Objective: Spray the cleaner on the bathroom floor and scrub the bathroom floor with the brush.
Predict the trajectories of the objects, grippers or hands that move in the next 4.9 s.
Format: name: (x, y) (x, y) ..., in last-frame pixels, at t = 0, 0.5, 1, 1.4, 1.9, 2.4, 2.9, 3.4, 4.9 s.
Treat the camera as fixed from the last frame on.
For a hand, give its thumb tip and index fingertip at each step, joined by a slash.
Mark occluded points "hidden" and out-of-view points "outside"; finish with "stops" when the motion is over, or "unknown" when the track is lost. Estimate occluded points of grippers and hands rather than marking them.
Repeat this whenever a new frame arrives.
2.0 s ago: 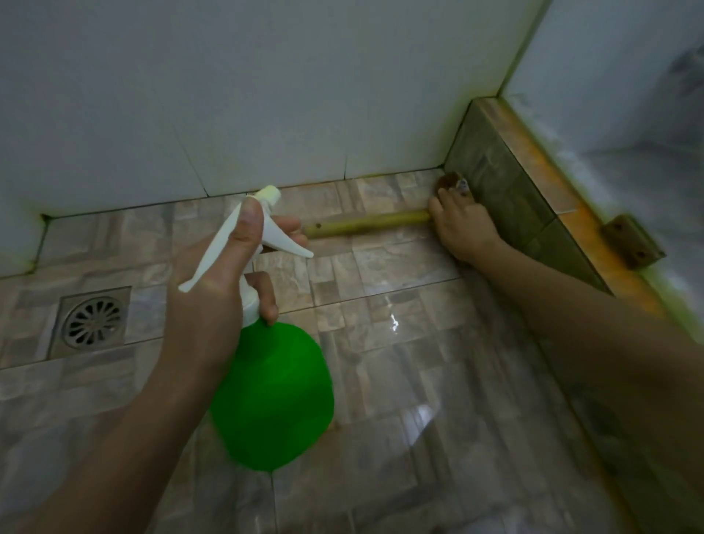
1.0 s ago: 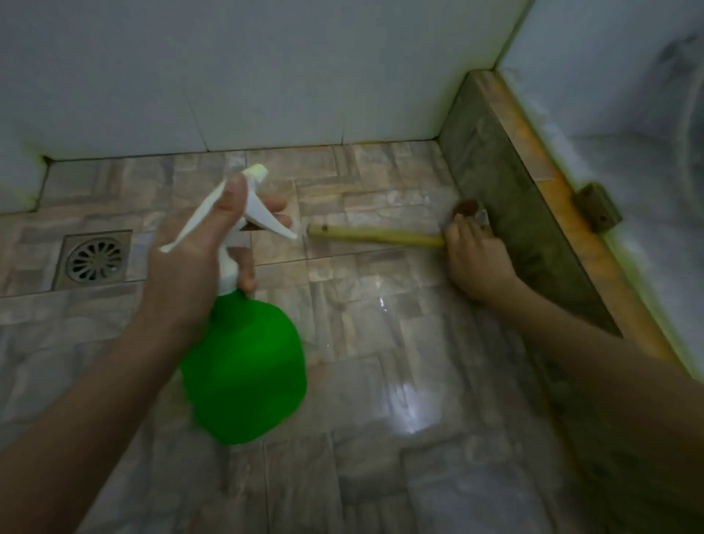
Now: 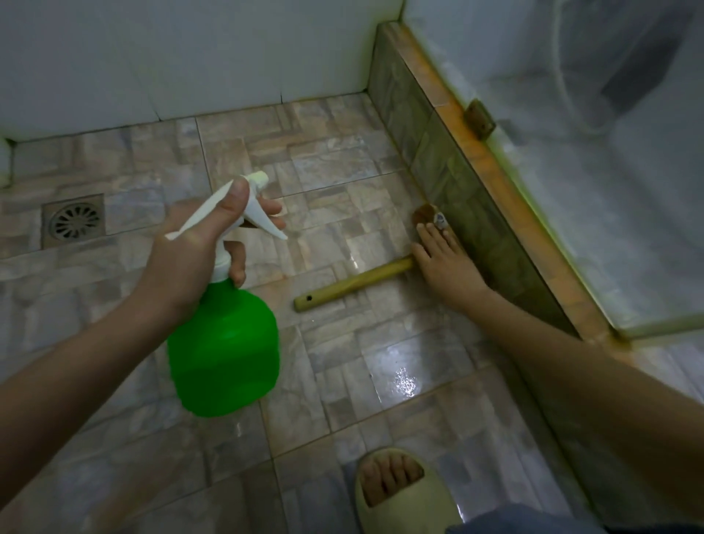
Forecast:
green spray bottle with white trigger: (223, 316) (210, 324) (248, 349) (268, 342) (271, 336) (215, 317) (172, 257) (72, 314) outside
wooden scrub brush with handle: (405, 264) (419, 256) (426, 265) (427, 262) (417, 237) (396, 223) (324, 173) (249, 173) (11, 198)
left hand: (244, 165)/(273, 183) (231, 174)/(273, 199) (294, 227)/(322, 241) (323, 230)/(346, 249) (323, 220)/(346, 240) (245, 193)/(272, 202) (162, 130)/(203, 155) (39, 171)/(88, 181) outside
right hand: (427, 258)/(415, 239) (370, 256)/(369, 265) (459, 314)/(459, 284) (459, 298)/(455, 273) (447, 261)/(437, 236) (427, 253)/(406, 221) (355, 196)/(332, 172) (285, 204)/(251, 164) (45, 237)/(4, 180)

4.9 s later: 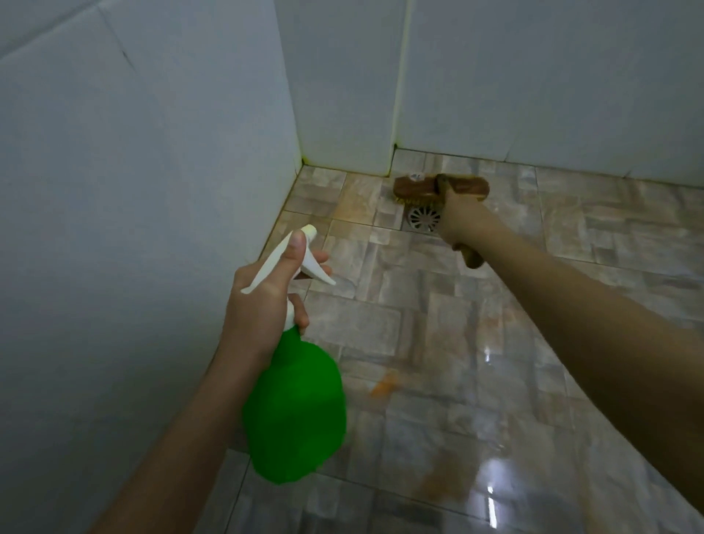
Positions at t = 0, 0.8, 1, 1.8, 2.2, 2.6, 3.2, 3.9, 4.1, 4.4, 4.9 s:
green spray bottle with white trigger: (293, 370) (173, 385) (157, 394) (160, 393) (207, 361) (226, 351) (235, 379) (194, 482) outside outside outside
wooden scrub brush with handle: (443, 190) (311, 269) (325, 205) (308, 218) (322, 182) (324, 183) (363, 209) (394, 282) (407, 281) (403, 283) (425, 293)
left hand: (296, 228)/(324, 239) (166, 227)/(217, 250) (152, 226)/(197, 249) (149, 238)/(206, 261) (190, 231)/(243, 251) (217, 223)/(257, 245) (226, 241)/(270, 257) (239, 319)/(269, 340) (308, 384)/(318, 418) (344, 404)/(323, 465) (355, 403)/(341, 427)
right hand: (448, 227)/(443, 176) (334, 312)/(310, 255) (333, 237)/(333, 206) (351, 244)/(333, 217) (375, 186)/(349, 172) (372, 191)/(350, 175) (420, 223)/(396, 205) (451, 316)/(430, 282) (448, 327)/(433, 288) (442, 333)/(430, 290) (449, 339)/(439, 301)

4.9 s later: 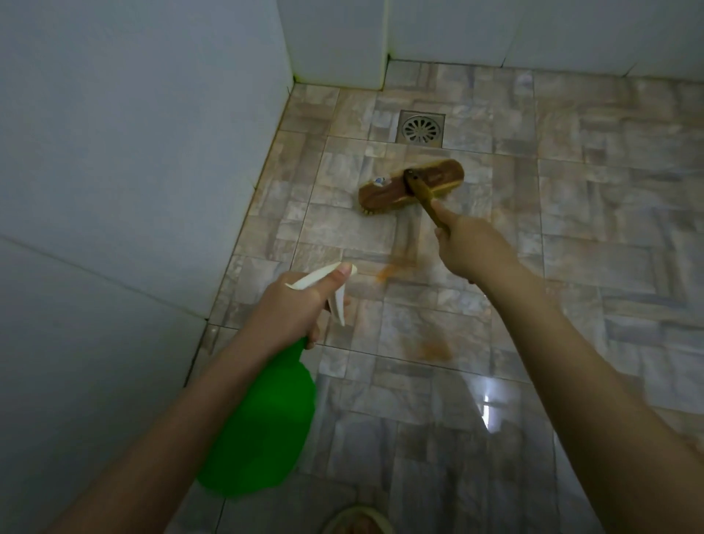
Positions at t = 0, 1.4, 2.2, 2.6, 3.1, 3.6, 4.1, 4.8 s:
green spray bottle with white trigger: (279, 383) (243, 323) (263, 313) (278, 308) (296, 310) (334, 310) (344, 301) (308, 291)
wooden scrub brush with handle: (417, 187) (389, 202) (405, 171) (427, 175) (478, 187) (507, 187) (509, 154) (426, 169)
left hand: (354, 256)/(345, 295) (254, 176)/(276, 190) (279, 174)/(300, 188) (303, 172)/(330, 192) (332, 174)/(358, 194) (382, 181)/(405, 197) (387, 170)/(403, 188) (325, 170)/(353, 187)
right hand: (438, 226)/(430, 195) (405, 251)/(393, 200) (415, 211)/(403, 154) (438, 224)/(429, 167) (497, 227)/(475, 177) (531, 221)/(518, 191) (534, 181)/(517, 154) (444, 215)/(425, 161)

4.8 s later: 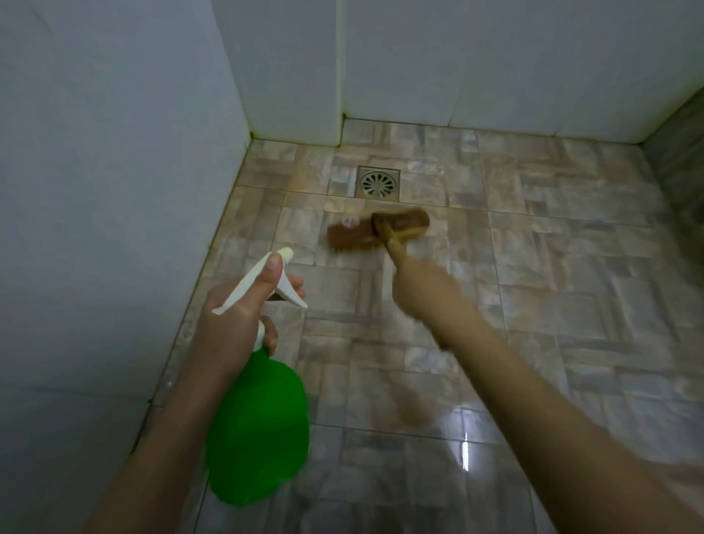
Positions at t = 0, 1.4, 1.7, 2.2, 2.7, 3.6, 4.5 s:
green spray bottle with white trigger: (259, 389) (123, 444) (163, 403) (182, 381) (94, 527) outside (229, 483)
wooden scrub brush with handle: (384, 230) (257, 225) (257, 168) (282, 168) (249, 243) (284, 415) (362, 278)
left hand: (275, 252)/(306, 268) (96, 298)/(160, 326) (140, 279)/(196, 300) (160, 262)/(208, 283) (84, 350)/(146, 365) outside/(79, 491) (263, 332)/(288, 341)
right hand: (404, 275)/(382, 223) (300, 263)/(280, 231) (314, 179)/(288, 162) (326, 185)/(301, 165) (293, 265)/(271, 240) (364, 419)/(313, 394) (409, 310)/(383, 276)

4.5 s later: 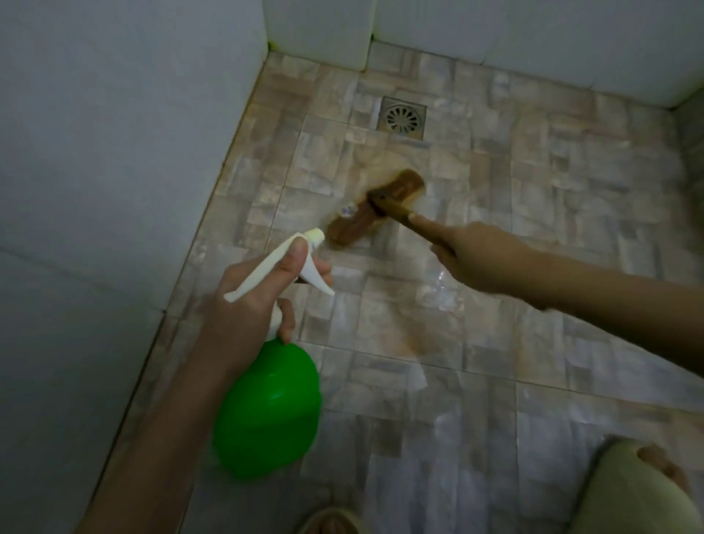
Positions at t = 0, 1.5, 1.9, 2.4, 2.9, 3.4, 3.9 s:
green spray bottle with white trigger: (271, 369) (586, 400) outside outside outside outside outside
wooden scrub brush with handle: (388, 207) (589, 299) (526, 300) (536, 334) (463, 319) (472, 322) (525, 375)
left hand: (309, 232)/(328, 248) (660, 250)/(567, 271) (487, 365)/(482, 380) (470, 403)/(446, 451) (410, 402)/(434, 424) (442, 422)/(458, 428) (482, 412)/(479, 412)
right hand: (433, 243)/(410, 207) (648, 350)/(620, 301) (565, 337)/(536, 295) (584, 379)/(552, 330) (518, 363)/(475, 320) (517, 357)/(469, 309) (584, 421)/(536, 372)

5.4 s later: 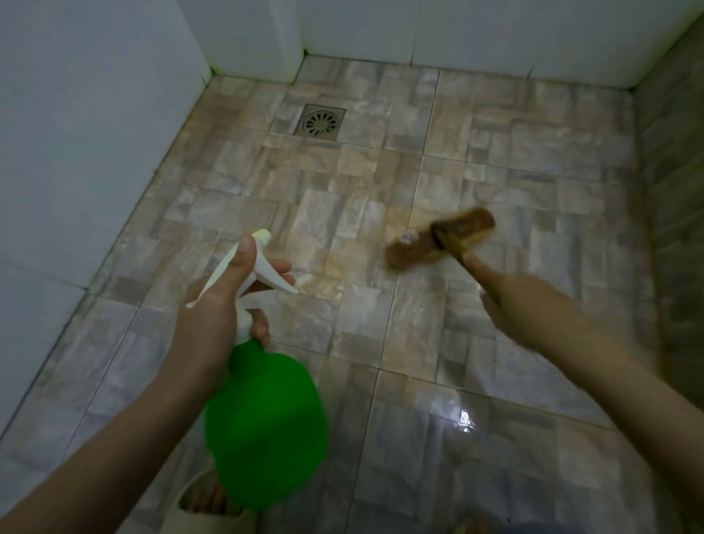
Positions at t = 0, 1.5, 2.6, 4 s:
green spray bottle with white trigger: (257, 382) (205, 297) (45, 323) (20, 264)
wooden scrub brush with handle: (449, 241) (355, 122) (261, 254) (251, 172)
left hand: (249, 226)/(280, 236) (189, 163)/(233, 188) (13, 177)/(85, 193) outside/(64, 162)
right hand: (482, 288)/(455, 239) (380, 156)/(351, 122) (284, 290)/(271, 241) (243, 210)/(258, 169)

